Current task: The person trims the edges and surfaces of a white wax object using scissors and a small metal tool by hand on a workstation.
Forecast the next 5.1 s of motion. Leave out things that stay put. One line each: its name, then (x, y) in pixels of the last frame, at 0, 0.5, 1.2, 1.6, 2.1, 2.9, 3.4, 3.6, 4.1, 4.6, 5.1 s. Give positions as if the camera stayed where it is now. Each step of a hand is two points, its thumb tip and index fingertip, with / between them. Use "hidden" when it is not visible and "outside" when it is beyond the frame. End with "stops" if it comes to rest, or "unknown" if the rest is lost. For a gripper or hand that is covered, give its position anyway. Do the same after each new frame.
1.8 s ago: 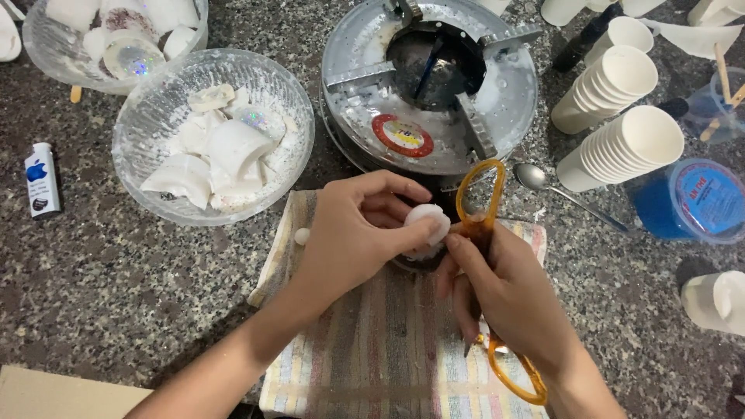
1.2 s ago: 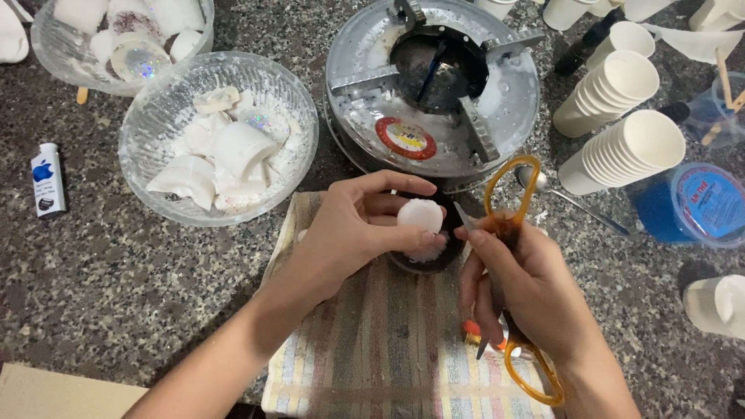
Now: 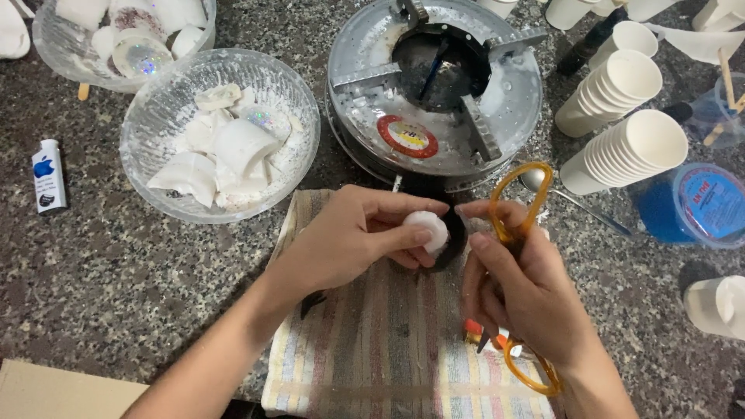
white round wax piece: (427, 230) (423, 228) (436, 222) (434, 227) (441, 227) stops
orange-handled scissors: (508, 279) (501, 284) (512, 279) (520, 259) (529, 254) (530, 267) (536, 270) (532, 270) (538, 264) (538, 265) (532, 268)
left hand: (433, 234)/(451, 208) (436, 234)/(434, 224) (437, 227)/(439, 202) (433, 224)/(449, 206) (443, 217)/(460, 214) (450, 217)/(462, 211) (451, 219)/(461, 211) (449, 219)/(459, 210) (452, 218)/(463, 207) stops
right hand: (480, 234)/(460, 217) (469, 246)/(436, 231) (485, 240)/(487, 242) (481, 252)/(473, 239) (489, 236)/(477, 229) (493, 240)/(476, 234) (489, 245)/(472, 245) (484, 240)/(473, 258) (480, 250)/(472, 249) (489, 246)/(476, 248) (483, 242)/(474, 238)

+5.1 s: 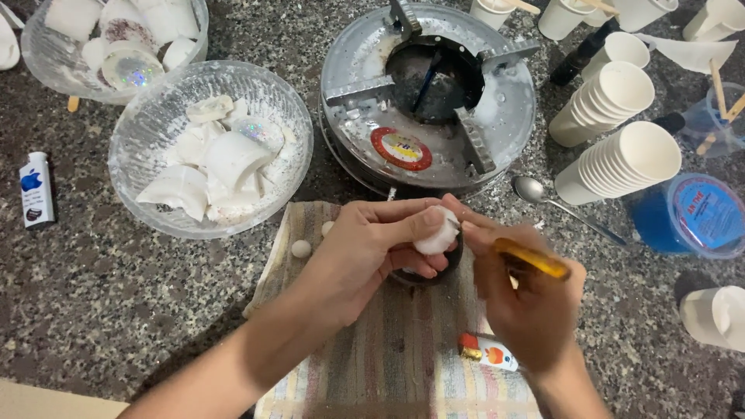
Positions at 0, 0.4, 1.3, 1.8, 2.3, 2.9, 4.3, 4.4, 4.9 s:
orange-handled scissors: (521, 265) (533, 258) (549, 250) (542, 257) (516, 277) (542, 255) (532, 256) (531, 256) (526, 257)
left hand: (442, 215)/(459, 211) (440, 217)/(455, 211) (437, 213)/(458, 211) (438, 213)/(459, 209) (436, 217)/(454, 213) (441, 220)/(460, 211) (442, 232)/(445, 208) (446, 235)/(442, 213) (440, 231)/(441, 211)
right hand: (474, 240)/(465, 237) (484, 244)/(477, 250) (491, 244)/(488, 246) (489, 245)/(480, 250) (481, 246)/(466, 245) (480, 232)/(464, 218) (480, 240)/(471, 233) (477, 244)/(470, 234) (482, 245)/(465, 231)

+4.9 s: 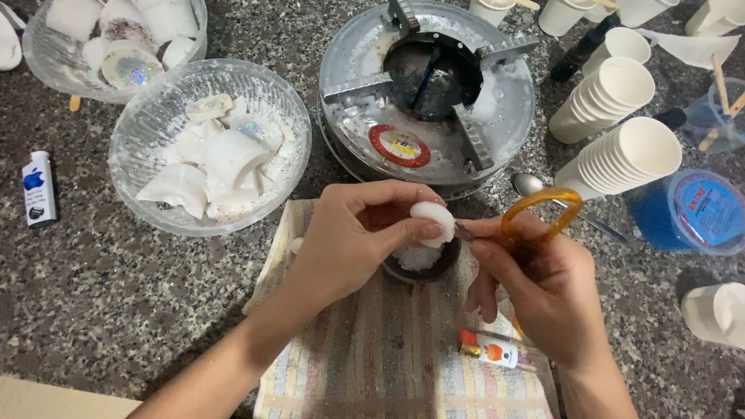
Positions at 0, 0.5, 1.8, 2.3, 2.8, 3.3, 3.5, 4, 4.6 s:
orange-handled scissors: (524, 256) (512, 255) (512, 258) (512, 259) (513, 258) (512, 260) stops

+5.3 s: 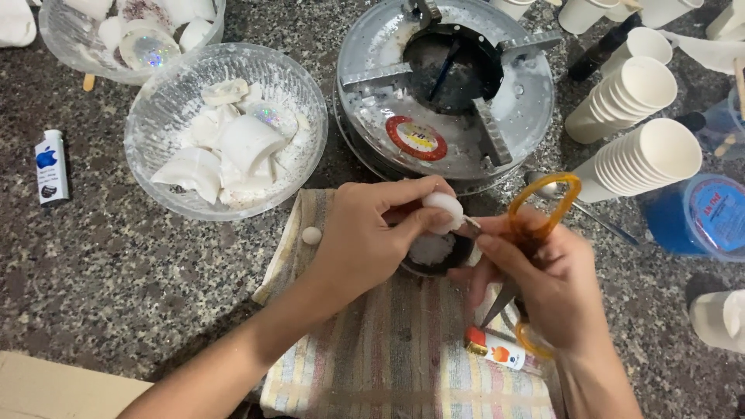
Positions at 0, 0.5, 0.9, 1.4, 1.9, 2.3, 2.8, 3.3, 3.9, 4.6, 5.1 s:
white round wax piece: (443, 212) (442, 212) (440, 215) (439, 218) (441, 228) (439, 227) (445, 229) stops
orange-handled scissors: (525, 263) (521, 262) (525, 260) (539, 250) (538, 252) (537, 252) (551, 259) (542, 273) (546, 274) (546, 278) (534, 277)
right hand: (486, 243)/(474, 235) (481, 243)/(467, 231) (487, 237)/(473, 221) (490, 234)/(483, 238) (486, 234)/(474, 229) (488, 235)/(466, 256) (492, 246)/(483, 233) (496, 247)/(482, 237) (504, 242)/(489, 232) (503, 244)/(491, 236) (493, 247)/(481, 237)

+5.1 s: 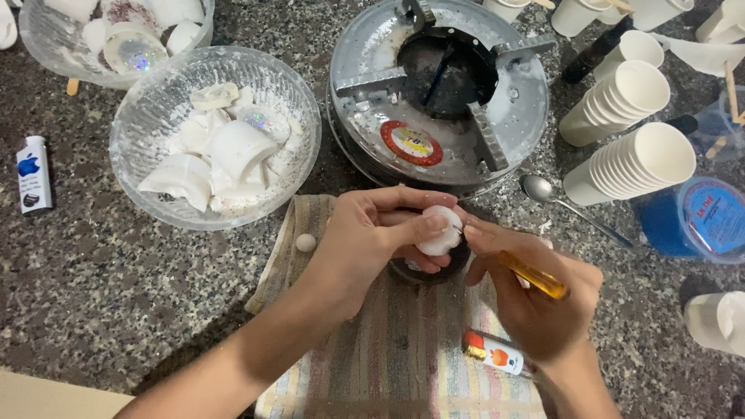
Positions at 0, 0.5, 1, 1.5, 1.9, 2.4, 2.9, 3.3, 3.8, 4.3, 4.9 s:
orange-handled scissors: (524, 276) (544, 262) (551, 272) (537, 276) (533, 280) (531, 279) (565, 269) (573, 283) (565, 293) (558, 293) (544, 296)
left hand: (446, 218)/(455, 202) (449, 219)/(456, 200) (447, 218)/(458, 206) (444, 217)/(457, 208) (444, 219)/(455, 207) (443, 219)/(454, 203) (452, 219)/(463, 206) (452, 226)/(461, 214) (453, 226)/(459, 220) (447, 227)/(453, 219) (445, 227)/(450, 220)
right hand: (483, 246)/(472, 236) (490, 248)/(478, 246) (494, 248)/(486, 240) (483, 246)/(476, 239) (481, 250)/(473, 242) (486, 249)/(472, 246) (493, 253)/(500, 234) (498, 255)/(497, 244) (499, 252)/(490, 242) (494, 255)/(483, 253) (493, 255)/(471, 261)

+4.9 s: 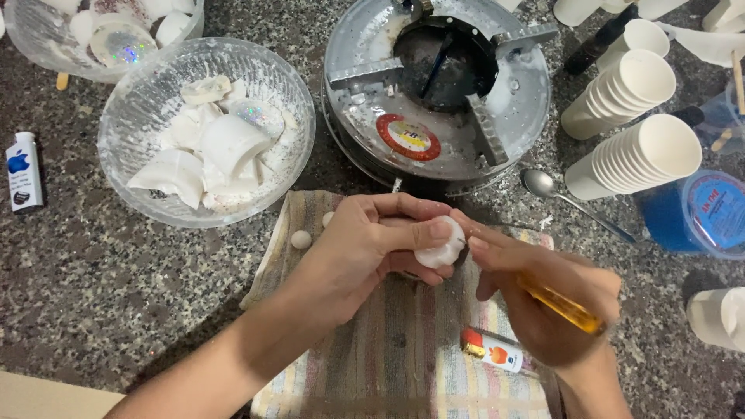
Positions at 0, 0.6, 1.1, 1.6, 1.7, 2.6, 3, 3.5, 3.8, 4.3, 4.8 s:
orange-handled scissors: (547, 298) (519, 303) (513, 305) (531, 311) (534, 309) (544, 283) (550, 283) (533, 292) (532, 294) (542, 299) (540, 292)
left hand: (445, 227)/(451, 218) (442, 223)/(444, 210) (443, 221)/(445, 208) (445, 223)/(451, 207) (444, 222)/(451, 206) (446, 216)/(454, 204) (449, 219)/(456, 202) (447, 219)/(453, 205) (449, 222)/(454, 205) (448, 216)/(458, 202) (449, 216)/(460, 202)
right hand: (495, 256)/(472, 261) (482, 252)/(463, 251) (474, 265)/(460, 247) (486, 249)/(466, 259) (486, 247)/(462, 254) (481, 260)/(468, 247) (484, 261)/(469, 257) (493, 249)/(466, 258) (484, 253)/(466, 255) (485, 252)/(470, 251) (492, 253)/(473, 252)

